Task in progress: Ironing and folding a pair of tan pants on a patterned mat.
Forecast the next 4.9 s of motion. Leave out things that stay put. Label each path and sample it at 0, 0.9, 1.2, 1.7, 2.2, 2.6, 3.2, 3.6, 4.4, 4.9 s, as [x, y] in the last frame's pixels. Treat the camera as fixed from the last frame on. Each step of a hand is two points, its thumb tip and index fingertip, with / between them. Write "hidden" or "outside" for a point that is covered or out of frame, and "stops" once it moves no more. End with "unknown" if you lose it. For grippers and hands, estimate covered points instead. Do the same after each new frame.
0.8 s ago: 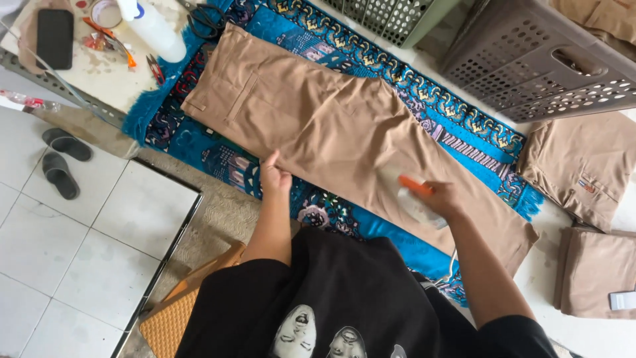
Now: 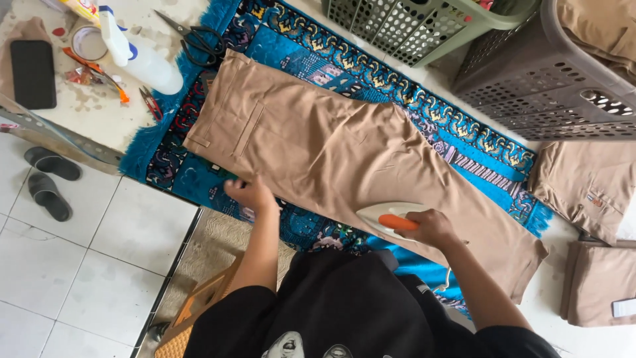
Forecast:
white iron with orange handle: [396, 222] [408, 153] [397, 181] [396, 162] [383, 197] [434, 176] [397, 224] [478, 254] [409, 227] [335, 173]
tan pants: [348, 159] [348, 159] [348, 159] [350, 169] [354, 166] [354, 166] [354, 166] [367, 168] [367, 166] [363, 159]
left hand: [260, 173]/[228, 179] [349, 152]/[347, 127] [351, 147]/[347, 125] [381, 113]/[373, 110] [353, 196]/[357, 172] [327, 216]/[331, 190] [330, 220]/[297, 212] [322, 199]/[303, 206] [244, 155]/[228, 152] [212, 151]/[210, 161]
right hand: [398, 234]/[406, 223] [410, 160]/[422, 152] [407, 187]/[409, 183] [406, 168]/[408, 160] [391, 211]/[388, 203] [438, 183]/[448, 173] [411, 233]/[406, 225] [486, 264]/[487, 247] [419, 238]/[415, 230] [343, 179]/[346, 172]

